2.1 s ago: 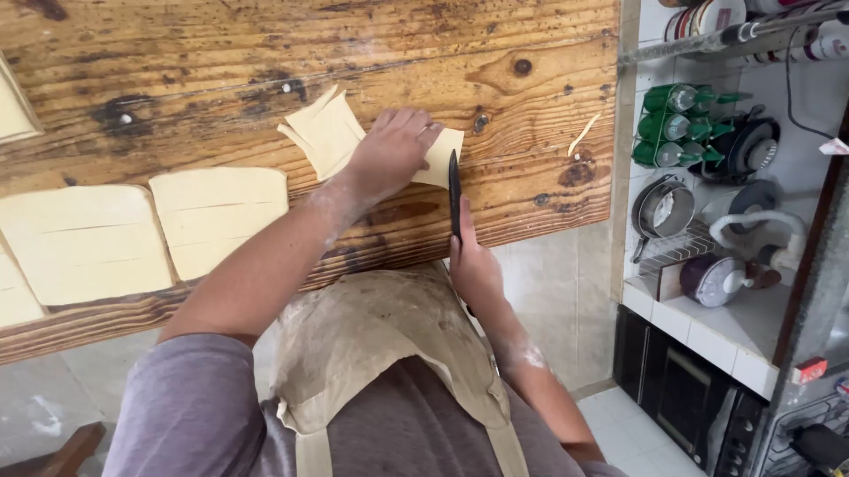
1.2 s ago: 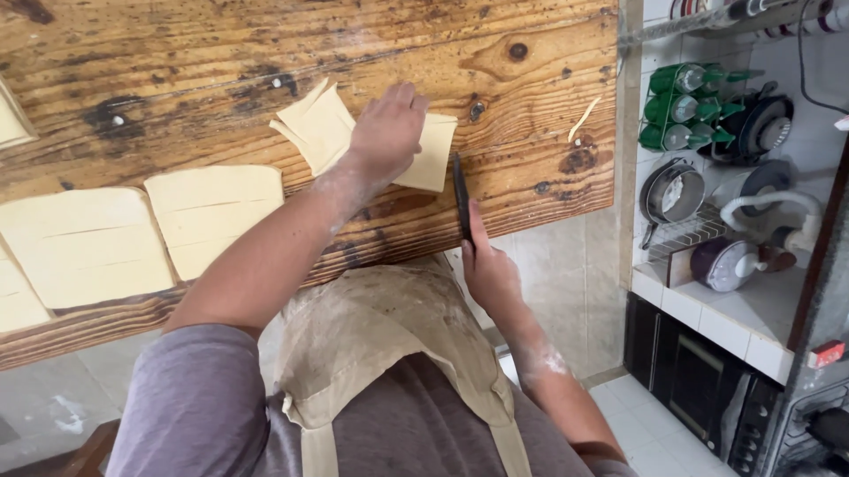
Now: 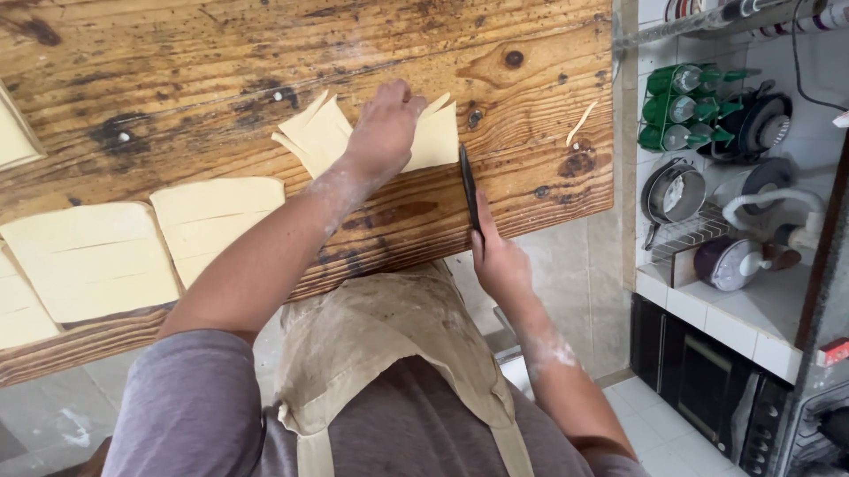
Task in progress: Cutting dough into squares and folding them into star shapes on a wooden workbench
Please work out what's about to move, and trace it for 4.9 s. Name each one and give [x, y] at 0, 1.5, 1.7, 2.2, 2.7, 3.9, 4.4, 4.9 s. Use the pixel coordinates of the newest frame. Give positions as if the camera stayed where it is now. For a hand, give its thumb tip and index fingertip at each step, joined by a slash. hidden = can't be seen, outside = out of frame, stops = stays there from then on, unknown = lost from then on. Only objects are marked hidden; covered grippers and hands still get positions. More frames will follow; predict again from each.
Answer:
black kitchen knife: [471, 201] [454, 180] [463, 196] [483, 216] [458, 227] [149, 128] [186, 182] [136, 144]
small dough square: [428, 135] [421, 138] [423, 141] [411, 76] stops
dough square: [13, 130] [13, 130] [13, 130] [13, 130] outside [123, 90] [115, 106] [64, 89]
left hand: [408, 133]/[421, 115] [418, 129]/[422, 107] [418, 129]/[422, 110] [347, 63]/[348, 18] outside [102, 80]/[93, 36] [73, 97]/[73, 41] [8, 88]/[4, 32]
right hand: [474, 235]/[478, 192] [467, 217]/[458, 173] [482, 235]/[472, 196] [481, 244]/[493, 200] [455, 251]/[465, 205] [183, 176]/[156, 121] [216, 222]/[189, 167] [169, 192]/[143, 134]

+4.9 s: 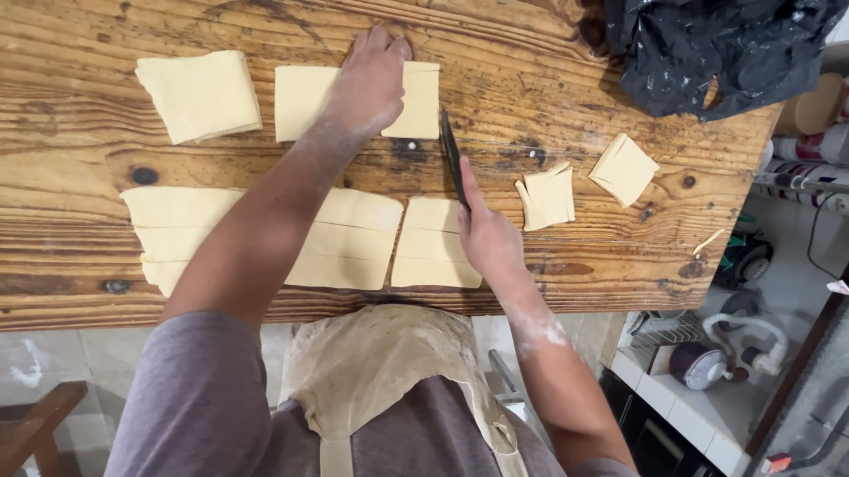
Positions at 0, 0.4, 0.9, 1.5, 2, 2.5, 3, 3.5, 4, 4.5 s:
black kitchen knife: [454, 166] [439, 149] [468, 185] [432, 153] [469, 180] [453, 135] [466, 197] [371, 160] [397, 200] [389, 162]
dough square: [407, 101] [404, 102] [402, 106] [404, 106] [424, 95] [422, 93] [394, 46] stops
dough square: [309, 103] [309, 103] [309, 103] [309, 103] [309, 103] [309, 103] [309, 103] [313, 124] [318, 128] [319, 109]
left hand: [390, 93]/[409, 51] [409, 98]/[422, 47] [406, 111]/[404, 74] [384, 88]/[414, 48] [405, 84]/[421, 51] [433, 82]/[434, 51] [360, 22]/outside [316, 109]/[305, 66] [322, 117]/[315, 75] [295, 109]/[313, 58]
right hand: [460, 210]/[467, 162] [444, 197]/[452, 147] [470, 227]/[481, 179] [433, 201]/[444, 148] [468, 222]/[482, 173] [457, 182]/[462, 133] [473, 235]/[476, 187] [390, 209]/[381, 158] [426, 237]/[401, 189] [408, 206]/[399, 155]

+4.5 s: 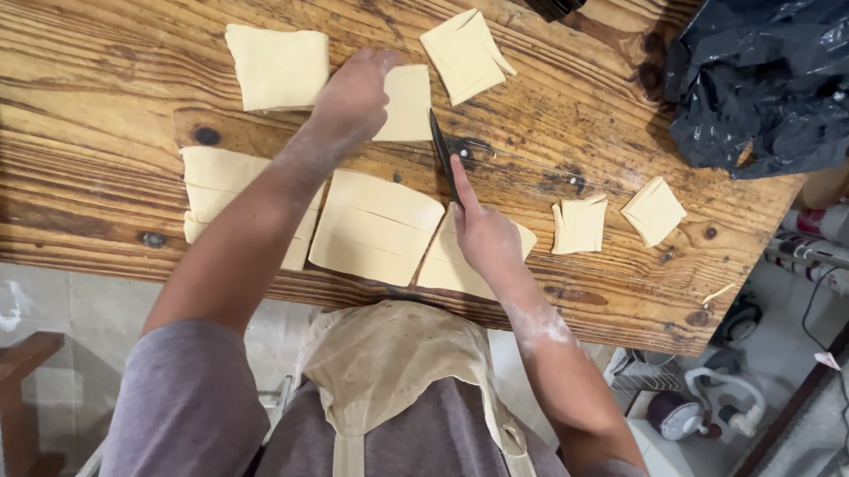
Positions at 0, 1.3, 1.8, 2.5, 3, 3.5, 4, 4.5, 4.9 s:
black kitchen knife: [446, 166] [426, 146] [456, 198] [453, 138] [468, 189] [474, 192] [497, 201] [485, 203] [462, 195]
dough square: [398, 103] [393, 105] [397, 122] [415, 93] [377, 43] stops
dough square: [281, 68] [281, 68] [281, 68] [281, 68] [281, 68] [296, 73] [448, 144] [448, 141] [383, 140]
left hand: [372, 99]/[399, 55] [394, 109]/[374, 62] [413, 115]/[413, 108] [409, 86]/[410, 49] [369, 49]/[366, 24] [308, 72]/[298, 55] [459, 137]/[476, 105] [441, 126]/[462, 105] [378, 140]/[382, 101]
right hand: [455, 210]/[457, 161] [434, 194]/[438, 144] [463, 239]/[467, 190] [467, 188]/[467, 139] [480, 229]/[471, 183] [476, 234]/[488, 185] [493, 239]/[510, 196] [499, 246]/[496, 198] [474, 238]/[473, 189]

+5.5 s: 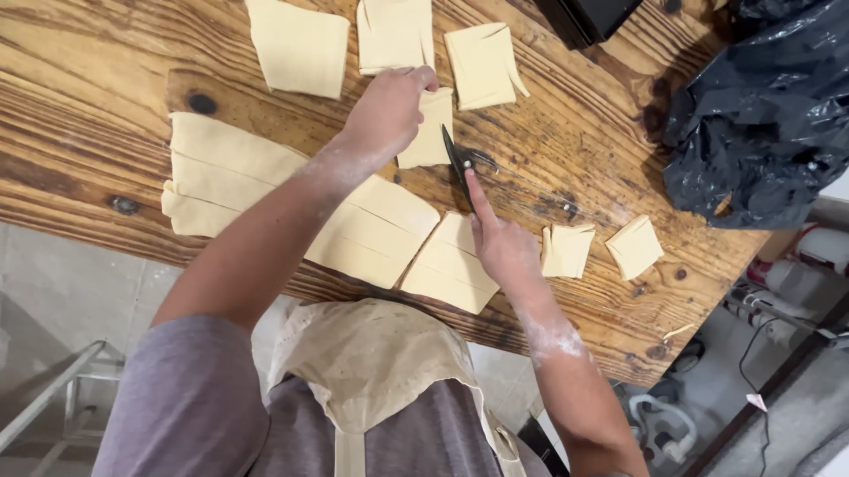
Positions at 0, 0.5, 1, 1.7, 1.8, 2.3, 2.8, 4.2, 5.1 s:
black kitchen knife: [459, 172] [476, 216] [462, 182] [489, 212] [483, 208] [463, 189] [457, 186] [357, 119] [339, 131]
dough square: [424, 130] [421, 139] [425, 137] [445, 141] [430, 147] [425, 139] [426, 140] [511, 139] [511, 139]
uneven dough square: [300, 48] [300, 48] [300, 48] [300, 48] [300, 48] [300, 48] [300, 48] [303, 71] [289, 81]
left hand: [413, 117]/[434, 90] [425, 137]/[438, 92] [414, 139]/[429, 106] [446, 143]/[436, 90] [434, 153]/[432, 98] [418, 143]/[414, 112] [423, 138]/[421, 112] [325, 70]/[303, 27] [308, 81]/[280, 34]
right hand: [472, 221]/[471, 175] [489, 258]/[488, 214] [468, 228]/[475, 179] [491, 255]/[503, 208] [485, 250]/[498, 204] [471, 235]/[476, 190] [470, 231]/[468, 185] [376, 174]/[369, 115] [378, 193]/[353, 127]

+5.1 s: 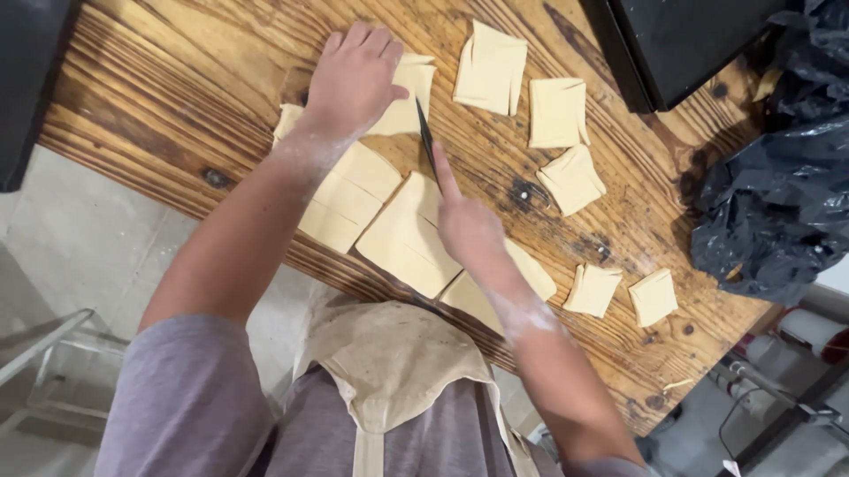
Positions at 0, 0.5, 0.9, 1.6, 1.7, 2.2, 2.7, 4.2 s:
black kitchen knife: [428, 146] [457, 179] [426, 139] [459, 179] [454, 178] [446, 165] [429, 117] [593, 237]
uneven dough square: [394, 94] [386, 98] [388, 84] [385, 90] [384, 93] [377, 104] [385, 66] [456, 160]
left hand: [405, 97]/[392, 52] [397, 146]/[405, 52] [400, 105]/[398, 47] [356, 145]/[401, 59] [357, 145]/[413, 62] [381, 105]/[382, 73] [381, 43]/[380, 26] [454, 129]/[449, 119]
right hand: [451, 207]/[442, 144] [463, 224]/[470, 172] [432, 188]/[439, 135] [465, 224]/[474, 171] [461, 224]/[469, 171] [451, 208]/[460, 156] [446, 167]/[444, 121] [566, 277]/[598, 252]

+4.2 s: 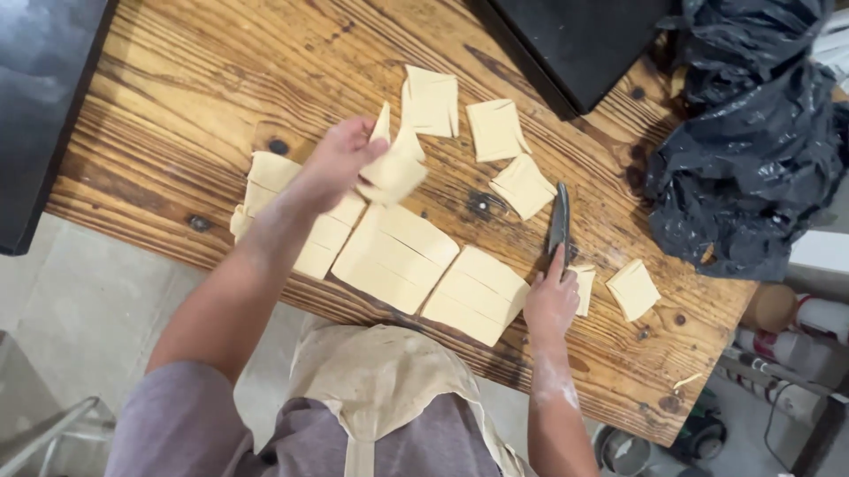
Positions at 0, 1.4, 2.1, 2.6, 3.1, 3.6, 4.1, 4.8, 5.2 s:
uneven dough square: [393, 163] [258, 80] [228, 64] [228, 71] [257, 74] [256, 73] [272, 86] [289, 97] [283, 85]
left hand: [392, 142]/[389, 137] [262, 73]/[260, 70] [209, 85]/[206, 71] [222, 80]/[221, 50] [256, 80]/[233, 46] [223, 79]/[231, 59] [268, 80]/[266, 45] [272, 96]/[263, 90] [250, 85]/[255, 83]
right hand: [539, 276]/[563, 246] [237, 123]/[261, 59] [224, 95]/[234, 82] [214, 102]/[213, 86] [258, 98]/[250, 90] [250, 91]/[256, 85] [275, 130]/[279, 95] [268, 117]/[279, 103] [265, 97]/[278, 94]

